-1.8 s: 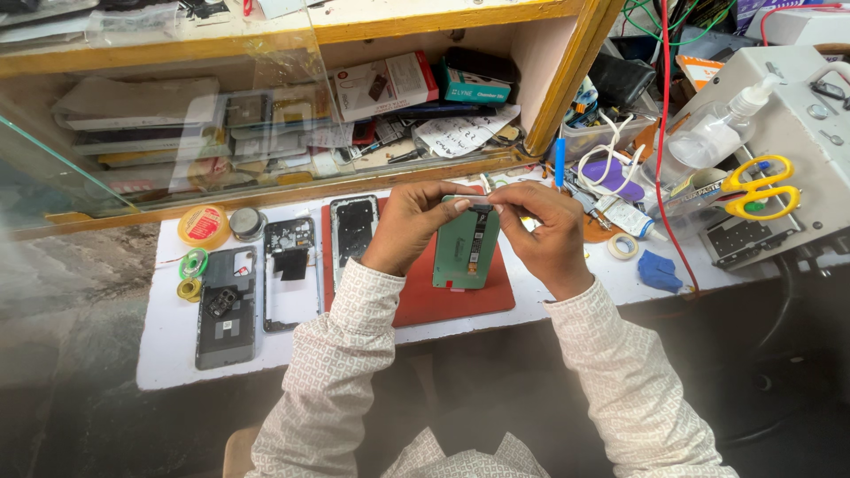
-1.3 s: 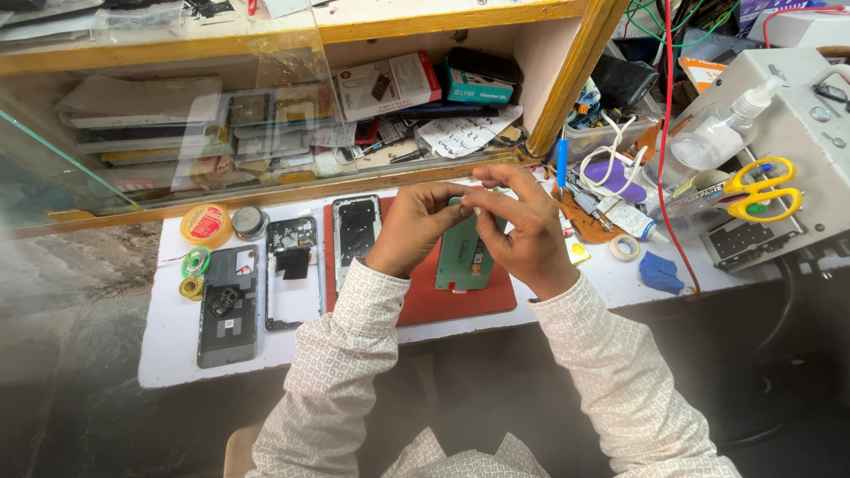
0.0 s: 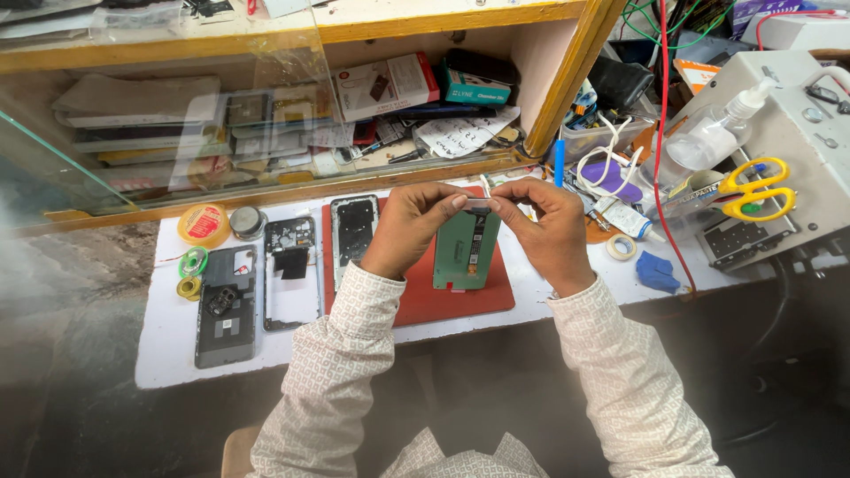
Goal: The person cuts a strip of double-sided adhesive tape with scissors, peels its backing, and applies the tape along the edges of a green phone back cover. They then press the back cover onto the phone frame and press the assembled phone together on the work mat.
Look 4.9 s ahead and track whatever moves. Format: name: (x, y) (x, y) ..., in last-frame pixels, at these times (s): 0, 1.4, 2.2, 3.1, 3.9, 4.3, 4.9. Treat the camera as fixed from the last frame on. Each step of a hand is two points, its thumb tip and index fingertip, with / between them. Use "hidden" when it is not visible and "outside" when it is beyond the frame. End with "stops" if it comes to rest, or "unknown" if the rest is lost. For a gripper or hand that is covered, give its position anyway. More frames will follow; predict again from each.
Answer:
green phone display panel: (466, 246) (459, 244) (461, 281) (474, 280) (461, 269) (461, 253) (468, 258)
left hand: (463, 200)/(472, 198) (387, 227)/(394, 213) (418, 334)/(415, 327) (396, 429)/(399, 427) (446, 231)/(444, 225) (453, 220)/(446, 206) (450, 216)/(423, 208)
right hand: (491, 204)/(495, 197) (512, 269)/(514, 246) (481, 318)/(477, 288) (492, 278)/(480, 255) (558, 236)/(568, 219) (552, 230)/(576, 209) (561, 220)/(577, 207)

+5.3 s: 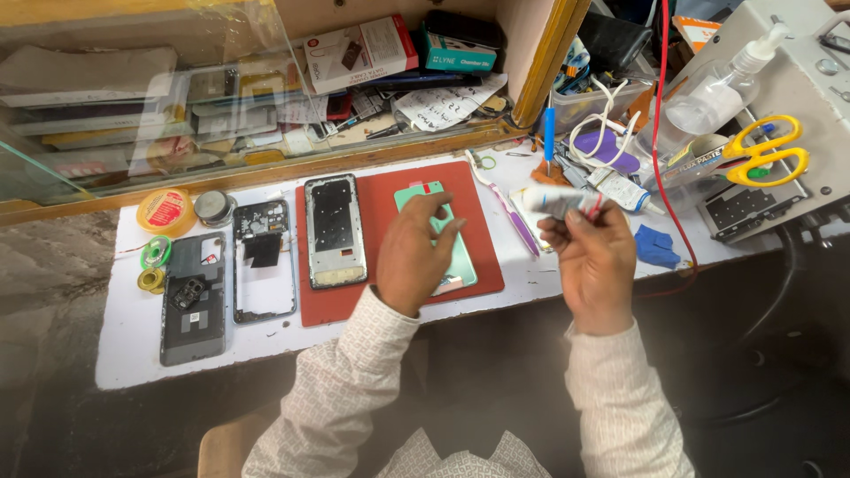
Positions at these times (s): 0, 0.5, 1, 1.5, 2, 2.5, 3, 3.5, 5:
green phone display panel: (437, 239) (437, 239) (437, 239) (437, 239) (437, 239) (437, 239) (441, 235) (440, 217) (435, 238)
white glue tube with red print: (556, 200) (511, 310) (476, 360) (530, 317) (510, 293) (548, 317) (554, 309) (590, 278) (572, 218)
left hand: (465, 223)/(448, 194) (458, 318)/(455, 307) (419, 386)/(411, 383) (311, 388)/(314, 404) (329, 395)/(319, 386) (410, 229)/(406, 216) (424, 181)/(405, 167) (436, 169)/(414, 145) (436, 181)/(436, 190)
right hand: (573, 217)/(582, 204) (544, 323)/(527, 302) (475, 380)/(462, 334) (524, 349)/(532, 322) (546, 319)/(522, 298) (550, 339)/(549, 310) (565, 320)/(564, 299) (590, 289)/(604, 269) (564, 205)/(589, 190)

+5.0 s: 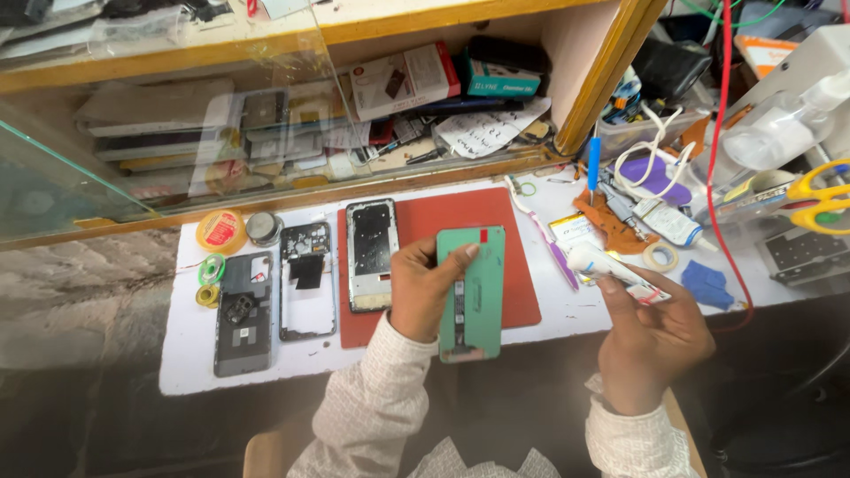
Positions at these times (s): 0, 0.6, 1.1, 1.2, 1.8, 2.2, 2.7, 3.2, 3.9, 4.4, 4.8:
green phone display panel: (470, 292) (486, 305) (480, 278) (480, 277) (481, 271) (474, 251) (462, 254) (462, 253) (474, 254) (468, 274) (487, 269)
white glue tube with red print: (612, 271) (600, 279) (563, 264) (560, 263) (602, 229) (526, 210) (514, 213) (512, 213) (524, 212) (505, 222) (498, 193)
left hand: (473, 248)/(474, 254) (494, 261)/(497, 266) (490, 252)/(487, 252) (489, 254)/(487, 252) (468, 241)/(465, 233) (464, 233)/(452, 228) (457, 212)/(456, 207) (451, 216)/(451, 210) (446, 253)/(418, 227) (453, 235)/(452, 232) (450, 265)/(455, 259)
right hand: (604, 280)/(632, 268) (598, 284)/(623, 272) (566, 271)/(585, 258) (565, 272)/(582, 259) (599, 242)/(624, 231) (524, 219)/(545, 217) (508, 218)/(532, 218) (506, 219)/(532, 217) (519, 218)/(542, 216) (503, 232)/(522, 228) (506, 210)/(520, 195)

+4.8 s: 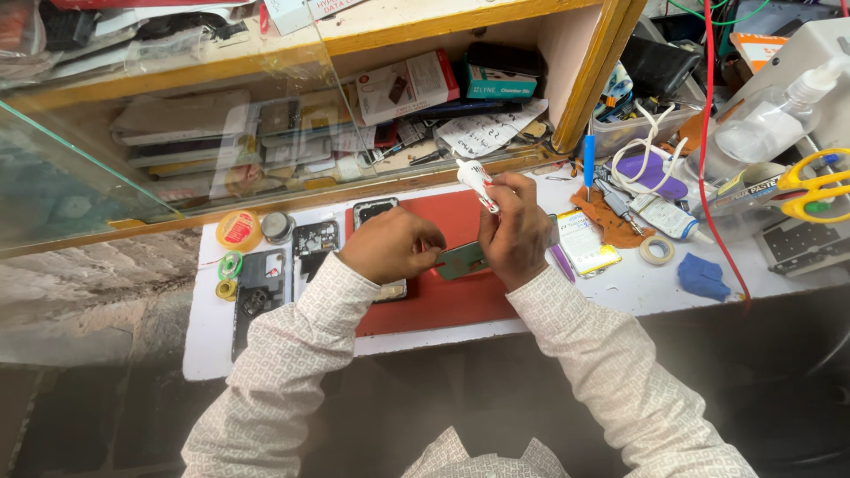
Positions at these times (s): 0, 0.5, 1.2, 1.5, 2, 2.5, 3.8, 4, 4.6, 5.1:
green phone display panel: (471, 258) (470, 255) (474, 250) (475, 241) (433, 249) (436, 247) (447, 244) (446, 245) (444, 246) (435, 248)
white glue tube with red print: (477, 183) (472, 180) (500, 176) (538, 181) (503, 231) (513, 223) (495, 218) (495, 218) (489, 219) (511, 223)
left hand: (435, 253)/(441, 248) (437, 249)/(439, 246) (451, 265)/(428, 240) (444, 247)/(440, 238) (429, 218)/(425, 211) (432, 214)/(430, 210) (441, 210)/(438, 206) (440, 211)/(437, 204) (438, 211)/(435, 207) (428, 218)/(422, 203)
right hand: (486, 200)/(496, 185) (479, 195)/(490, 180) (501, 182)/(519, 171) (538, 183)/(561, 181) (506, 243)/(522, 225) (514, 233)/(532, 216) (493, 226)/(510, 207) (495, 226)/(510, 208) (493, 226)/(506, 209) (512, 232)/(528, 215)

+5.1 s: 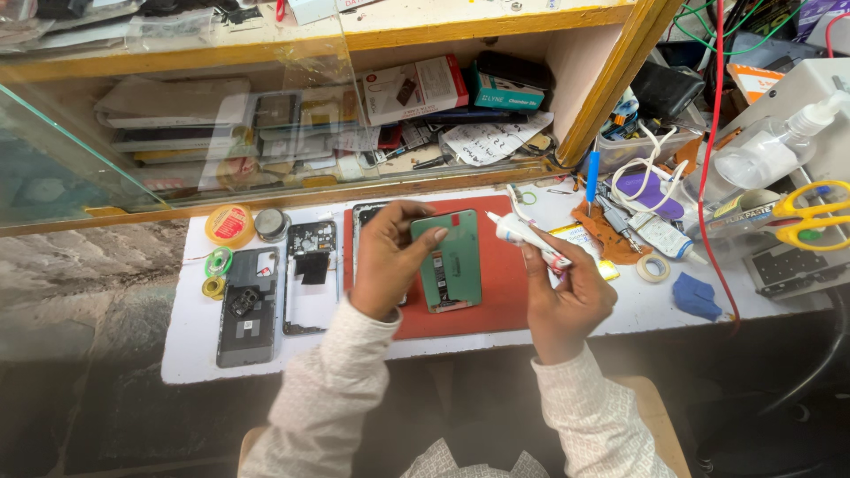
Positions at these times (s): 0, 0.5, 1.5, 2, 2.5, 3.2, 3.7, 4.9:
green phone display panel: (448, 260) (470, 281) (456, 290) stops
white glue tube with red print: (529, 239) (513, 294) (434, 312) (442, 308) (459, 306) (481, 303) (499, 301) (547, 293)
left hand: (443, 229)/(437, 213) (436, 289)/(428, 273) (419, 305)/(412, 289) (422, 304)/(413, 288) (422, 305)/(416, 289) stops
right hand: (529, 249)/(547, 233) (514, 305)/(533, 290) (441, 320)/(448, 306) (449, 315)/(455, 302) (465, 314)/(473, 302) (485, 310)/(495, 298) (502, 308)/(513, 296) (547, 299)/(562, 286)

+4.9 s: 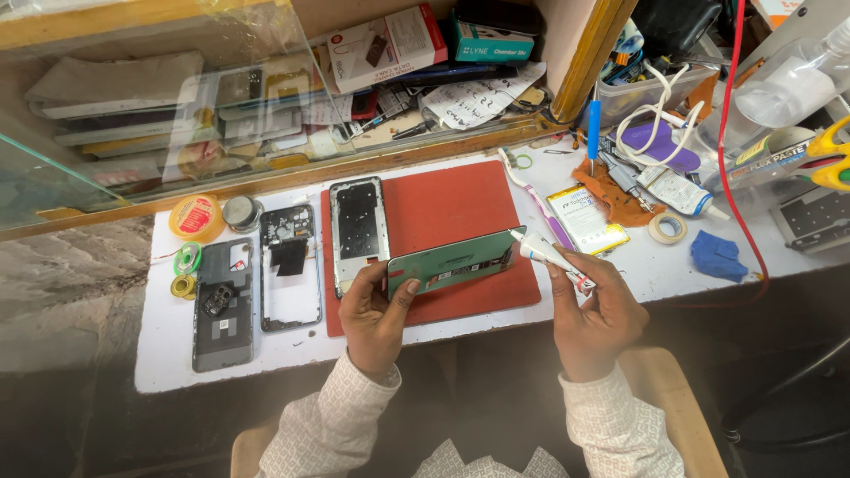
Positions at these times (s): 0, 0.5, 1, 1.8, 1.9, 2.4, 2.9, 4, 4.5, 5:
green phone display panel: (452, 263) (455, 261) (470, 246) (454, 247) (456, 250) (454, 250) stops
white glue tube with red print: (552, 260) (572, 258) (537, 250) (561, 225) (543, 250) (471, 269) (469, 260) (504, 245) (525, 240) (535, 235)
left hand: (412, 284)/(404, 267) (413, 284)/(403, 267) (431, 286)/(410, 265) (445, 247)/(442, 230) (449, 250)/(446, 234) (445, 252)/(440, 235) stops
right hand: (554, 267)/(571, 250) (573, 265)/(591, 250) (554, 256)/(555, 240) (558, 234)/(581, 212) (545, 261)/(570, 243) (474, 279)/(493, 264) (468, 271)/(488, 252) (506, 253)/(529, 238) (527, 244)/(549, 231) (536, 239)/(559, 224)

